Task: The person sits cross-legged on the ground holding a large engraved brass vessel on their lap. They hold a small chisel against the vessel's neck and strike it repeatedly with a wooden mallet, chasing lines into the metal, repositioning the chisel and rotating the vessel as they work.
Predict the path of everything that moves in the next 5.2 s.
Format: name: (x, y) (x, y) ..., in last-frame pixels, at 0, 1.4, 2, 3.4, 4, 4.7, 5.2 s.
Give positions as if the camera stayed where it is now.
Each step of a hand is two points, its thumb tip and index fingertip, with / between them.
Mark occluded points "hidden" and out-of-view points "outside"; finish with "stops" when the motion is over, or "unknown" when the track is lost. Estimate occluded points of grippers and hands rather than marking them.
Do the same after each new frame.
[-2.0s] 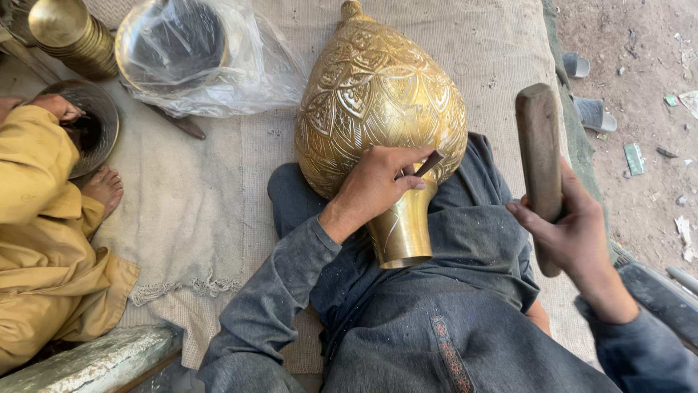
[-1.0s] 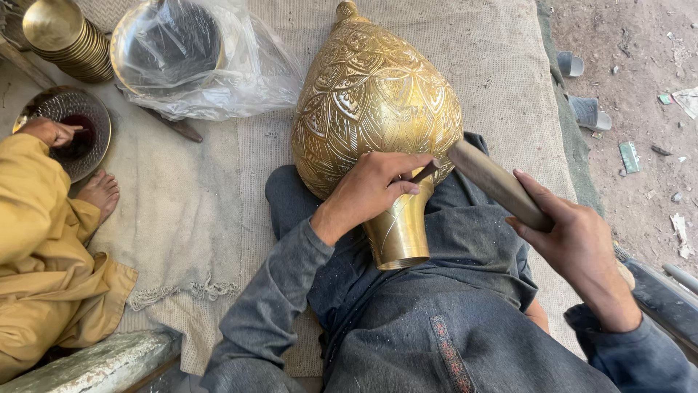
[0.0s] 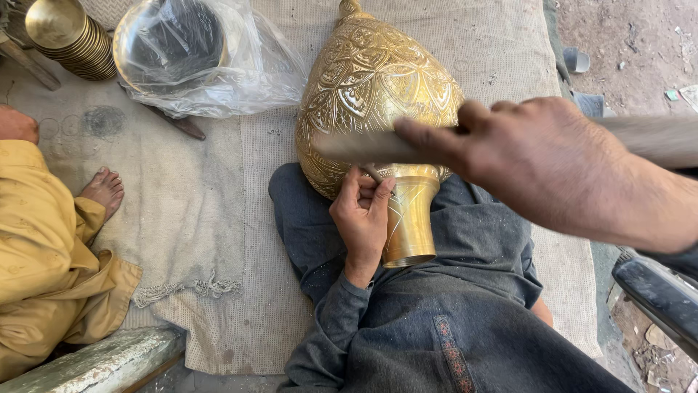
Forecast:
wooden mallet stick: (513, 144) (515, 122) (518, 149) (518, 196) (477, 130) (504, 144) (493, 130)
small metal chisel: (374, 176) (376, 176) (389, 172) (412, 167) (369, 170) (369, 180) (381, 166)
left hand: (390, 180)/(367, 156) (394, 180)/(375, 158) (402, 175)/(391, 150) (412, 180)/(422, 147) (385, 174)/(368, 154) (384, 182)/(372, 175) (394, 178)/(382, 151)
right hand: (479, 159)/(416, 135) (489, 155)/(465, 83) (498, 178)/(459, 126) (497, 207)/(518, 155) (471, 157)/(433, 113) (484, 159)/(415, 127) (473, 167)/(447, 109)

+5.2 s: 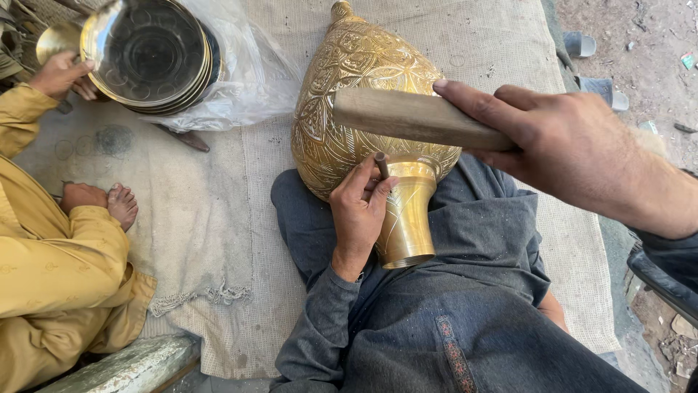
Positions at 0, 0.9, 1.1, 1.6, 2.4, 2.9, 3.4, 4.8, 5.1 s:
wooden mallet stick: (491, 124) (509, 130) (519, 152) (529, 215) (511, 204) (543, 187) (543, 190) (534, 204) (528, 211)
small metal chisel: (383, 167) (392, 165) (402, 165) (425, 175) (420, 164) (430, 163) (445, 159) (452, 169) (449, 169)
left hand: (396, 178)/(382, 151) (404, 177)/(393, 147) (410, 180)/(402, 146) (418, 189)/(436, 160) (428, 178)/(423, 148) (436, 177)/(435, 147) (443, 175)/(456, 139) (443, 186)/(460, 160) (443, 186)/(459, 159)
right hand: (473, 163)/(443, 107) (494, 175)/(481, 96) (499, 188)/(501, 117) (499, 244)/(519, 186) (483, 232)/(493, 203) (518, 209)/(538, 149) (519, 212)/(542, 169) (500, 226)/(516, 189) (503, 226)/(526, 184)

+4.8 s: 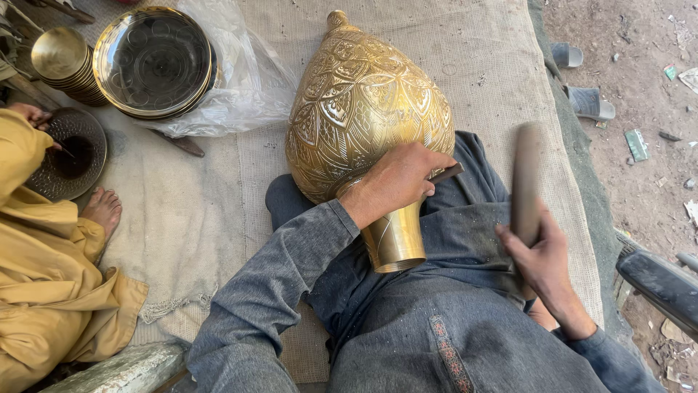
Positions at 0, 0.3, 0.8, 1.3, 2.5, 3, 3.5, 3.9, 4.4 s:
wooden mallet stick: (526, 210) (520, 216) (532, 203) (544, 165) (529, 175) (540, 182) (544, 177) (540, 172) (537, 162)
small metal chisel: (445, 175) (442, 174) (429, 165) (422, 163) (404, 175) (414, 168) (421, 166) (409, 166) (408, 168)
left hand: (437, 192)/(453, 166) (437, 192)/(452, 165) (429, 181)/(437, 143) (424, 181)/(425, 145) (414, 188)/(404, 153) (419, 183)/(420, 147) (421, 183)/(426, 147) (414, 184)/(407, 149) (417, 186)/(408, 150)
right hand: (493, 231)/(508, 195) (496, 232)/(517, 190) (509, 223)/(531, 177) (519, 194)/(539, 129) (526, 200)/(507, 145) (510, 208)/(533, 139) (507, 192)/(529, 141) (532, 195)/(519, 147) (516, 187)/(509, 129)

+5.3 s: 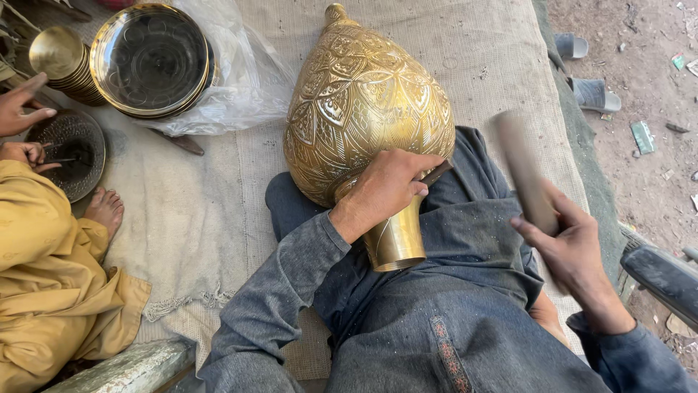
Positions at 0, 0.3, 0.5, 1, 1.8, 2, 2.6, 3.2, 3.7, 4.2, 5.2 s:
wooden mallet stick: (534, 202) (544, 192) (540, 194) (541, 188) (539, 175) (544, 157) (503, 118) (541, 164) (533, 156) (518, 136) (548, 178)
small metal chisel: (434, 175) (435, 174) (434, 175) (431, 174) (414, 164) (404, 163) (390, 172) (412, 168) (413, 166) (389, 173) (424, 173)
left hand: (431, 190)/(447, 157) (432, 189)/(445, 155) (429, 191)/(443, 158) (429, 189)/(438, 157) (419, 183)/(415, 146) (412, 181)/(402, 145) (403, 185)/(385, 158) (417, 184)/(413, 148) (419, 185)/(414, 146) (403, 185)/(385, 156) (424, 191)/(431, 154)
right hand: (515, 222)/(530, 191) (515, 222)/(535, 179) (512, 221)/(529, 188) (511, 223)/(521, 178) (521, 193)/(516, 137) (517, 182)/(503, 129) (488, 163)/(467, 95) (509, 183)/(529, 124) (506, 182)/(509, 123) (492, 164)/(468, 105) (518, 216)/(529, 156)

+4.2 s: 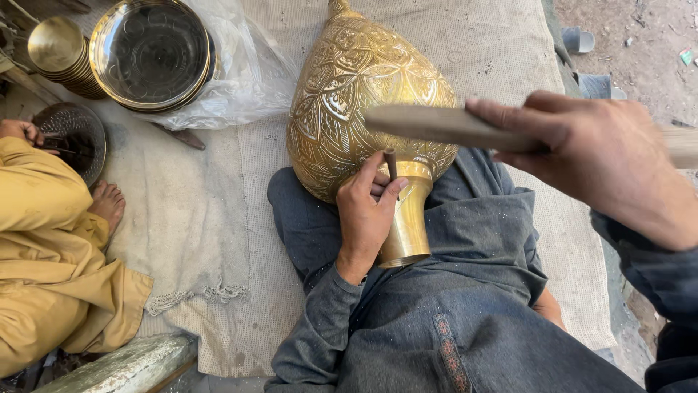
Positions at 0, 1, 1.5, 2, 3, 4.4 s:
wooden mallet stick: (523, 132) (552, 174) (539, 200) (535, 203) (542, 176) (522, 115)
small metal chisel: (392, 168) (427, 169) (429, 172) (427, 174) (402, 165) (383, 172)
left hand: (405, 181)/(388, 152) (427, 186)/(434, 149) (426, 191)/(434, 157) (425, 194)/(432, 159) (411, 183)/(404, 149) (398, 185)/(377, 160)
right hand: (496, 161)/(473, 100) (521, 213)/(533, 152) (516, 226)/(527, 177) (514, 222)/(528, 166) (517, 198)/(536, 138) (476, 142)/(445, 108)

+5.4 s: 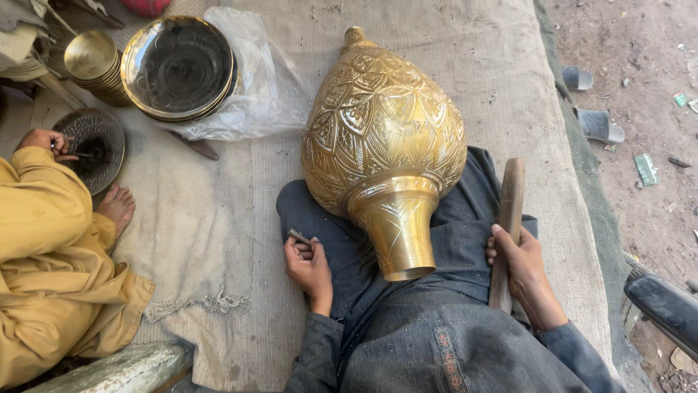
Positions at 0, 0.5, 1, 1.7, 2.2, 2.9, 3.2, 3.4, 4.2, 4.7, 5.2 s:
wooden mallet stick: (506, 235) (499, 221) (499, 220) (512, 193) (510, 158) (435, 130) (371, 147) (363, 156) (391, 145) (405, 149) (480, 133)
small metal chisel: (301, 238) (313, 228) (313, 229) (339, 201) (364, 188) (347, 197) (342, 203) (342, 203) (343, 204) (344, 205) (363, 198)
left hand: (313, 229)/(297, 223) (316, 219)/(297, 210) (317, 219)/(298, 210) (356, 206)/(340, 190) (379, 197)/(370, 174) (365, 194)/(348, 182) (361, 201)/(342, 192) (360, 205)/(335, 194) (367, 208)/(341, 195) (369, 203)/(347, 192) (374, 193)/(364, 189)
right hand: (486, 221)/(488, 224) (475, 200)/(485, 204) (476, 197)/(488, 200) (491, 204)/(514, 167) (492, 180)/(473, 138) (403, 165)/(340, 154) (347, 165)/(303, 157) (349, 176)/(315, 172) (358, 188)/(323, 168) (391, 171)/(363, 170) (444, 162)/(365, 146)

